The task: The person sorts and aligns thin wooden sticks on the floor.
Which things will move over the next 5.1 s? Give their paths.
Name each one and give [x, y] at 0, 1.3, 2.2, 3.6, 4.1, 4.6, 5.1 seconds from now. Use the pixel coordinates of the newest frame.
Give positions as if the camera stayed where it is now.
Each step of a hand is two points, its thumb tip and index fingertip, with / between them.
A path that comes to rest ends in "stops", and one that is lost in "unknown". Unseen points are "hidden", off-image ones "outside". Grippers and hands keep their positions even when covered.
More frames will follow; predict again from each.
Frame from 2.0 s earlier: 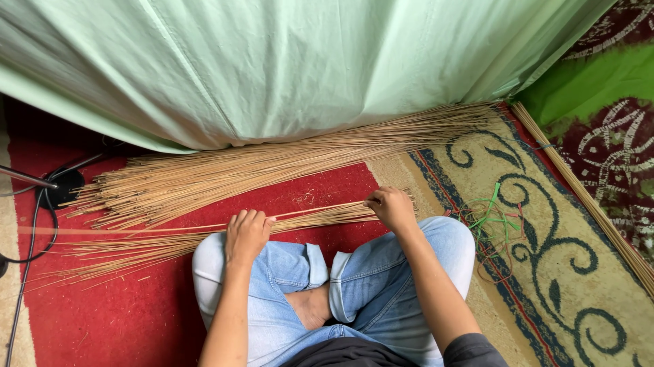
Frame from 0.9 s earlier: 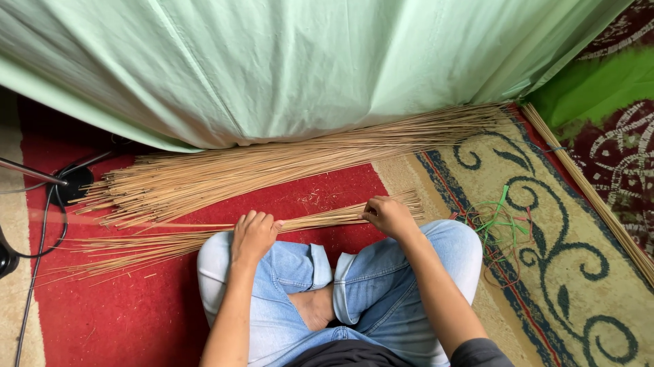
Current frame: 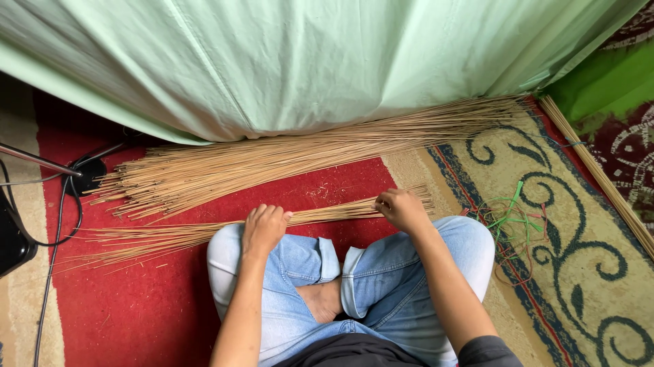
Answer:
right hand: [374, 205]/[378, 205] [376, 202]/[379, 200] [377, 195]/[381, 194] [377, 199]/[379, 197] [380, 195]/[381, 192] stops

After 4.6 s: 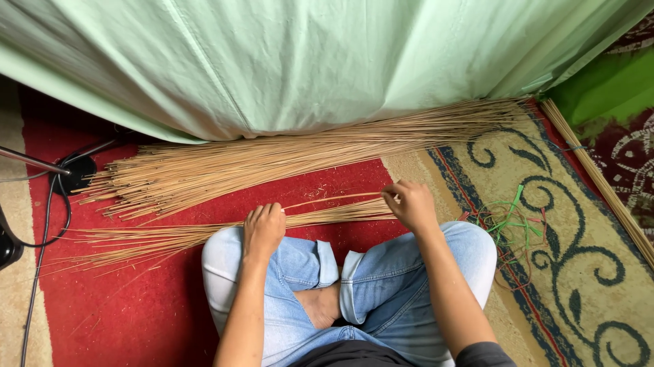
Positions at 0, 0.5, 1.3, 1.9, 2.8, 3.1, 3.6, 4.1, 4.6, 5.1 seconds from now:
small bundle of thin wooden sticks: [291, 221] [291, 221] [291, 221] [291, 221] [303, 214] [306, 217] [306, 215] [305, 208] [288, 212] [288, 212]
left hand: [280, 213]/[279, 216] [280, 212]/[278, 217] [285, 213]/[282, 216] [287, 213]/[280, 217] [301, 226]/[294, 208] [301, 228]/[298, 215] [303, 226]/[301, 214] [305, 209]/[296, 204] [290, 197]/[274, 179] [288, 203]/[273, 185]
right hand: [382, 196]/[384, 192] [378, 199]/[380, 195] [375, 202]/[374, 200] [375, 203]/[373, 202] [378, 217]/[382, 198] [387, 204]/[386, 197] [389, 208]/[386, 197] [383, 212]/[384, 197] [363, 208]/[371, 196] [363, 208]/[367, 193]

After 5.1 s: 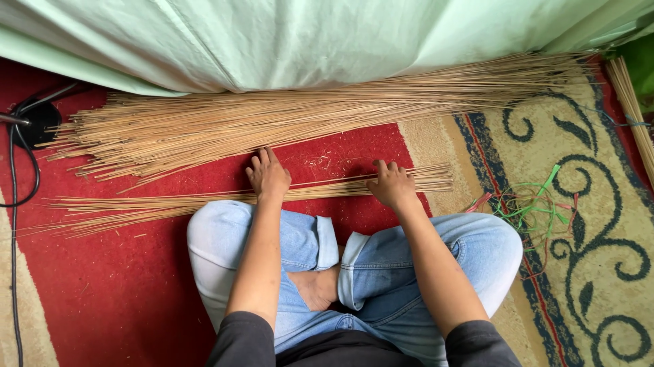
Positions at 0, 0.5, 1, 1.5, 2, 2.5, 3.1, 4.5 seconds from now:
long thin wooden stick: [307, 137] [308, 158] [325, 159] [351, 157] [423, 142] [449, 140] [471, 132] [165, 120]
left hand: [285, 171]/[268, 149] [275, 173]/[269, 162] [263, 174]/[256, 175] [242, 175]/[232, 176] [256, 172]/[241, 174] [253, 174]/[252, 179] [279, 184]/[278, 183] [281, 186]/[261, 178]
right hand: [369, 183]/[376, 165] [368, 183]/[376, 162] [372, 156]/[373, 145] [372, 163]/[369, 152] [389, 156]/[390, 141] [405, 147]/[413, 140] [420, 151]/[403, 168] [382, 186]/[382, 189]

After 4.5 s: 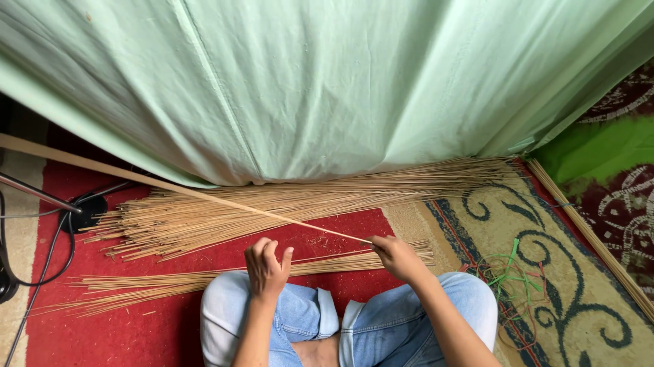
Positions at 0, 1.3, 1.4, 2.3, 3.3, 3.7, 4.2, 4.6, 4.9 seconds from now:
long thin wooden stick: [209, 198] [298, 253] [299, 250] [293, 253] [283, 248] [297, 257] stops
left hand: [292, 249]/[277, 241] [293, 256]/[280, 263] [293, 255]/[282, 261] [285, 255]/[282, 260] [272, 252]/[269, 258] [289, 257]/[284, 262] [284, 255]/[281, 261] stops
right hand: [373, 248]/[374, 251] [376, 245]/[382, 244] [380, 240]/[384, 239] [377, 245]/[379, 244] [388, 239]/[390, 237] [376, 251]/[378, 248] [380, 245]/[382, 243] [379, 250]/[381, 247] [382, 245]/[383, 243]

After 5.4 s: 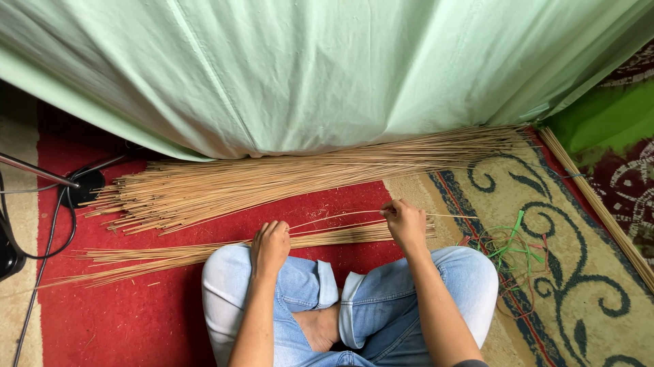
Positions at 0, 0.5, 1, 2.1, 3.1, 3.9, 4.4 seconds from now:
left hand: [284, 232]/[286, 232] [287, 230]/[285, 232] [283, 224]/[277, 229] [291, 226]/[282, 232] [286, 224]/[277, 228] [283, 225]/[273, 231] [280, 238]/[273, 242]
right hand: [380, 214]/[383, 211] [373, 220]/[373, 218] [378, 214]/[380, 211] [374, 217]/[375, 214] [384, 212]/[386, 209] [383, 211]/[383, 208] [354, 236]/[356, 235]

